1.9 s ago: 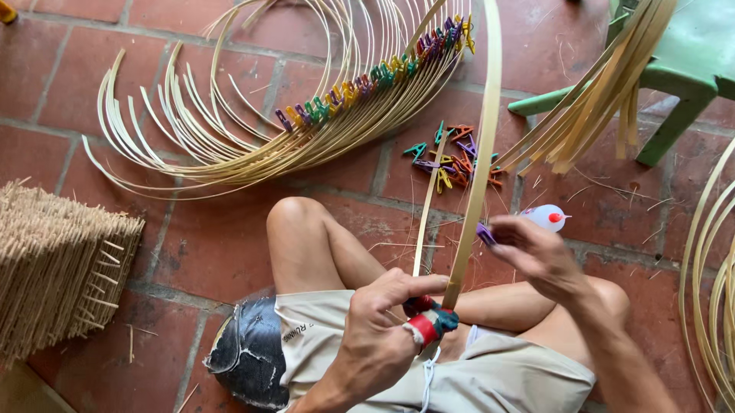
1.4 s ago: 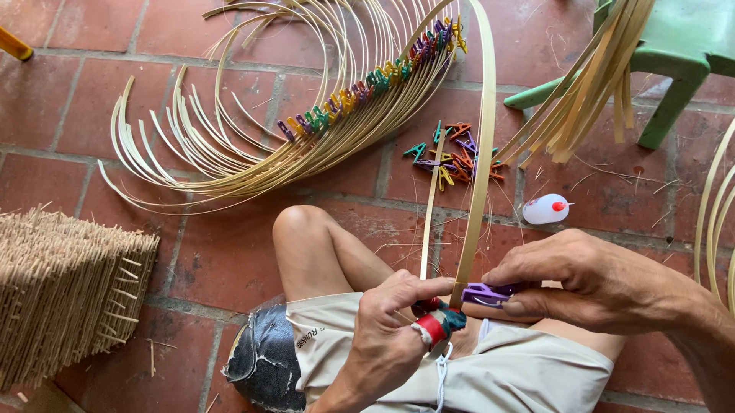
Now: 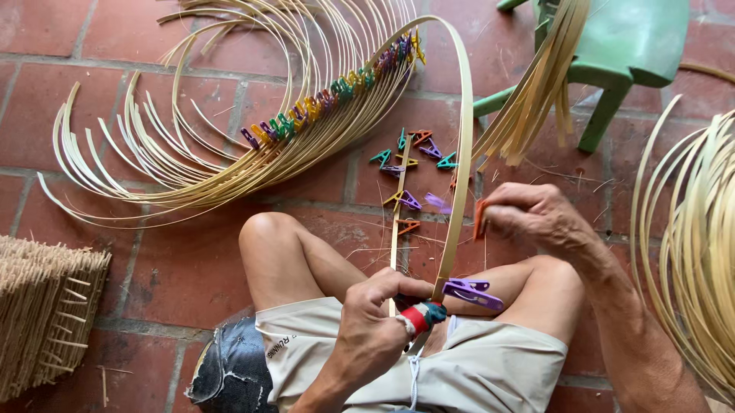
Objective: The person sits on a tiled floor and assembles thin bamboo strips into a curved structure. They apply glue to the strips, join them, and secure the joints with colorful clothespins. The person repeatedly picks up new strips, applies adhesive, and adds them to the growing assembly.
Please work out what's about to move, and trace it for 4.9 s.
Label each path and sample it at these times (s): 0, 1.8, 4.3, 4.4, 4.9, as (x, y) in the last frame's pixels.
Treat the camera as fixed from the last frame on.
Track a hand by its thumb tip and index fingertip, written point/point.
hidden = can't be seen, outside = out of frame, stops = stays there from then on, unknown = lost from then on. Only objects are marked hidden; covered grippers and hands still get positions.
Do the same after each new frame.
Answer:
joined bamboo strip: (464, 149) outside hidden hidden hidden
thin bamboo strip: hidden hidden (374, 159) (387, 177) (379, 175)
thin bamboo strip: hidden hidden outside outside (576, 93)
orange clothespin: (479, 219) hidden (222, 141) stops
left hand: (433, 314)/(433, 295) outside (366, 285)/(383, 256) (359, 278)/(374, 249) (389, 266)/(392, 242)
right hand: (493, 214)/(483, 213) (442, 278)/(444, 265) (576, 59)/(581, 61) (600, 44)/(607, 34) outside

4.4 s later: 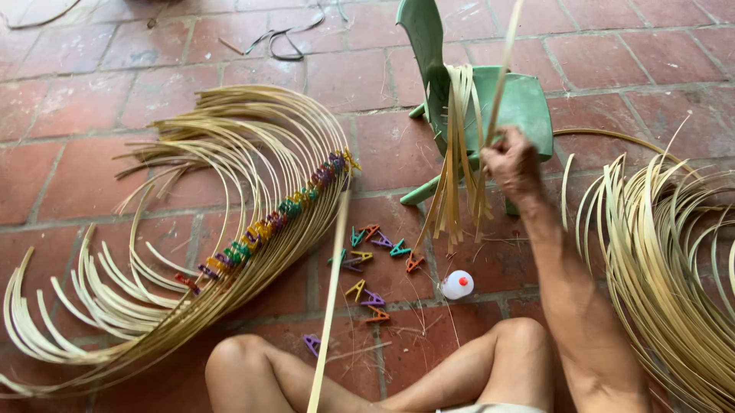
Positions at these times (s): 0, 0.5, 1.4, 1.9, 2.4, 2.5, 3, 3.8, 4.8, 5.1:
thin bamboo strip: (331, 298) (328, 293) (314, 297) (315, 298) (321, 310) (323, 313) (332, 314) (312, 316) (316, 321) (319, 322)
thin bamboo strip: (502, 75) (446, 219) (342, 206) (337, 222) (332, 246) (334, 249) (341, 255) (343, 238) (380, 246) (387, 247)
white glue bottle with red cap: (456, 286) (456, 286) (456, 286) (456, 286) (456, 286) (456, 286) (456, 286) (451, 272) (488, 376) (488, 387)
left hand: (318, 405)/(329, 371) (352, 380)/(351, 354) (332, 369)/(330, 347) (342, 372)/(334, 351) (358, 410)/(348, 363) outside/(355, 368) outside/(364, 377) (372, 412)/(360, 369) outside/(394, 370) outside/(399, 373)
right hand: (487, 145)/(489, 137) (455, 120)/(451, 121) (346, 200)/(338, 200) (345, 344)/(332, 274) (361, 388)/(334, 308) (365, 394)/(337, 313) (369, 407)/(342, 323) (435, 272)/(457, 255) (497, 395)/(470, 346) (511, 403)/(472, 351)

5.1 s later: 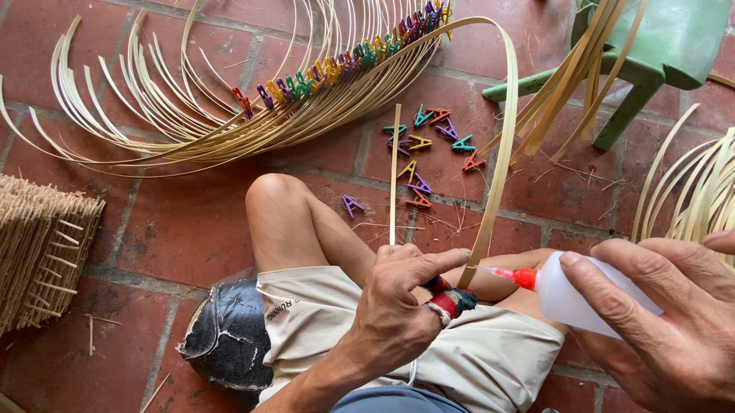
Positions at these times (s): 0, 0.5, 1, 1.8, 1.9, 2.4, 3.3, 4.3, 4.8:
thin bamboo strip: (394, 178) (396, 178) (402, 177) (410, 179) (405, 179) (406, 193) (395, 173) (394, 184) (378, 192)
thin bamboo strip: (509, 115) (512, 118) (484, 111) (441, 109) (445, 101) (469, 128) (455, 127) (477, 128) (401, 77)
white glue bottle with red cap: (586, 294) (585, 293) (523, 210) (510, 203) stops
orange clothespin: (418, 200) (418, 200) (418, 200) (443, 250) (447, 257) (467, 298) (467, 292) (436, 246) (420, 221)
purple clothespin: (419, 184) (419, 184) (419, 184) (419, 184) (419, 184) (419, 184) (418, 189) (411, 280) (341, 198)
left hand: (462, 299)/(468, 254) (454, 298)/(467, 254) (432, 297)/(438, 250) (408, 307)/(409, 266) (415, 304)/(414, 263) (432, 325)/(436, 289) (434, 320)/(404, 254) (447, 327)/(417, 246) (362, 237)/(374, 222)
right hand: (579, 317)/(572, 256) (579, 320)/(563, 252) (513, 223)/(537, 182) (408, 211)/(407, 202) (415, 207)/(419, 202) (490, 314)/(491, 284) (420, 184)/(423, 189) (421, 307)/(384, 253) (498, 199)/(498, 187)

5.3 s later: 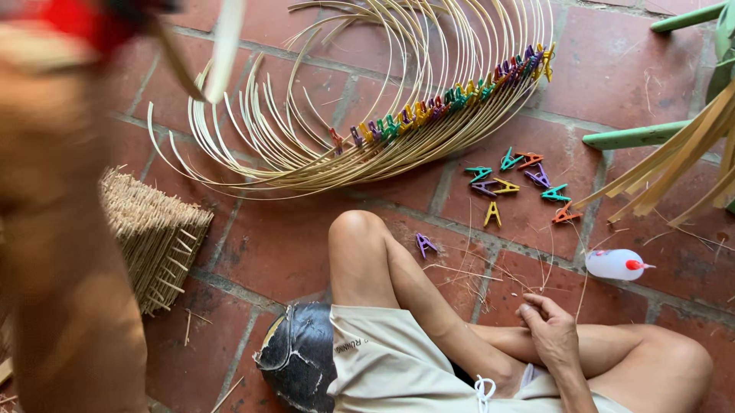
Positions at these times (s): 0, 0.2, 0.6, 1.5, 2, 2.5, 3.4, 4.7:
thin bamboo strip: (226, 40) (62, 83) (227, 165) hidden hidden hidden hidden hidden
thin bamboo strip: hidden hidden hidden outside (695, 58) (420, 262) (511, 212) (486, 233)
thin bamboo strip: hidden hidden hidden hidden hidden hidden outside (625, 109)
orange clothespin: (342, 110) (298, 60) hidden hidden hidden hidden hidden hidden
purple clothespin: (309, 93) (279, 48) (333, 143) (342, 144) stops
left hand: (168, 21)/(148, 44) (281, 55)/(270, 82) (322, 158)/(330, 153) (453, 254)/(460, 237) (507, 151)/(568, 149) (184, 24)/outside (397, 233)/(379, 173) (475, 318)/(491, 288)
right hand: (524, 306)/(523, 294) (519, 314)/(523, 303) (517, 320)/(520, 310) outside/(730, 214) (625, 311)/(629, 308) (663, 269)/(662, 258) outside (535, 273)/(514, 259)

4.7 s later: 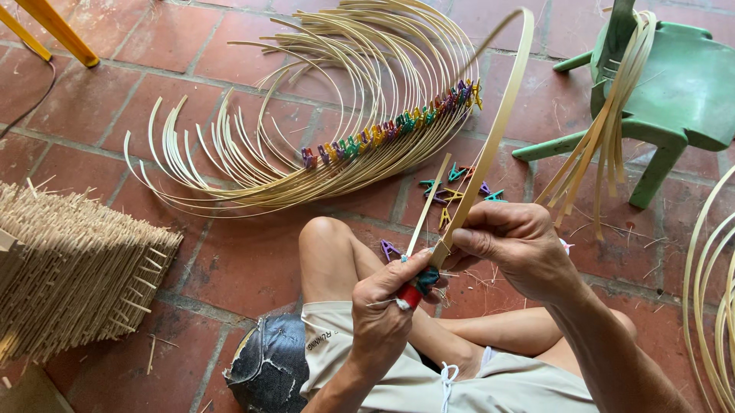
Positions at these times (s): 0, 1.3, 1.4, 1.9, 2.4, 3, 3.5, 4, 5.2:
thin bamboo strip: (426, 209) (430, 213) (430, 220) (431, 224) (447, 350) (431, 223) (425, 220) (427, 220) (448, 223)
thin bamboo strip: (505, 109) (500, 141) (487, 158) (460, 181) (453, 164) (475, 179) (478, 168) (485, 168) (439, 165)
white glue bottle with red cap: (564, 245) (564, 245) (564, 245) (564, 245) (551, 259) (585, 315) (578, 316) (582, 318) (551, 252)
left hand: (424, 280)/(433, 252) (449, 305)/(453, 270) (454, 323)/(449, 276) (455, 328)/(456, 289) (452, 332)/(451, 292) (468, 338)/(464, 290) (472, 332)/(471, 282) (481, 333)/(478, 287) (440, 341)/(437, 293)
right hand: (464, 235)/(450, 229) (474, 278)/(467, 258) (474, 296)/(465, 273) (490, 292)/(494, 251) (534, 249)/(581, 252) (560, 333)/(594, 277) (567, 343)/(569, 282) (591, 353)/(571, 287) (501, 276)/(517, 269)

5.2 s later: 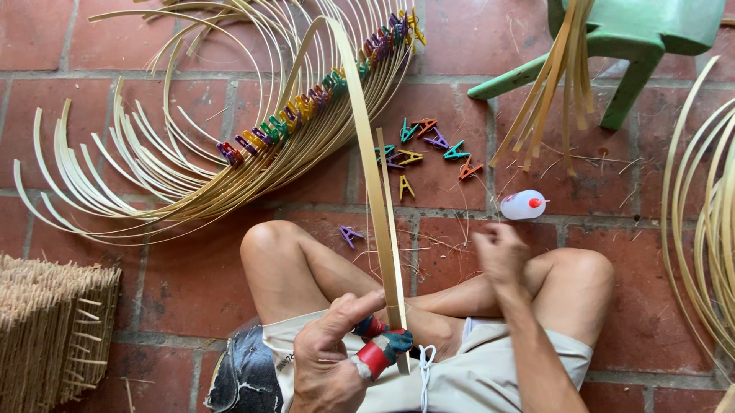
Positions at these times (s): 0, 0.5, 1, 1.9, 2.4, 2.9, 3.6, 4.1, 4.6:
thin bamboo strip: (388, 206) (373, 206) (367, 214) (386, 202) (369, 202) (363, 224) (351, 270) outside hidden
thin bamboo strip: (363, 138) (383, 126) (392, 136) (338, 155) (376, 123) (418, 98) (131, 108) outside (153, 93)
yellow clothespin: (405, 187) (420, 198) (425, 319) (402, 318) (418, 317) (448, 342) (226, 229) hidden hidden
purple clothespin: (350, 235) (350, 235) (350, 235) (345, 233) (349, 253) (364, 326) (132, 259) (190, 190) (210, 166)
left hand: (400, 346)/(388, 294) (414, 333)/(401, 285) (416, 343)/(412, 295) (380, 357)/(365, 308) (405, 334)/(396, 309) (433, 352)/(432, 326) (206, 272)/(197, 253) outside (210, 180)/(212, 175)
right hand: (471, 227)/(487, 215) (417, 200)/(420, 189) (473, 317)/(444, 297) (355, 240)/(350, 230) (368, 239)/(358, 227) (403, 317)/(368, 293) (501, 164)/(497, 128) (453, 263)/(453, 249) (487, 234)/(489, 227)

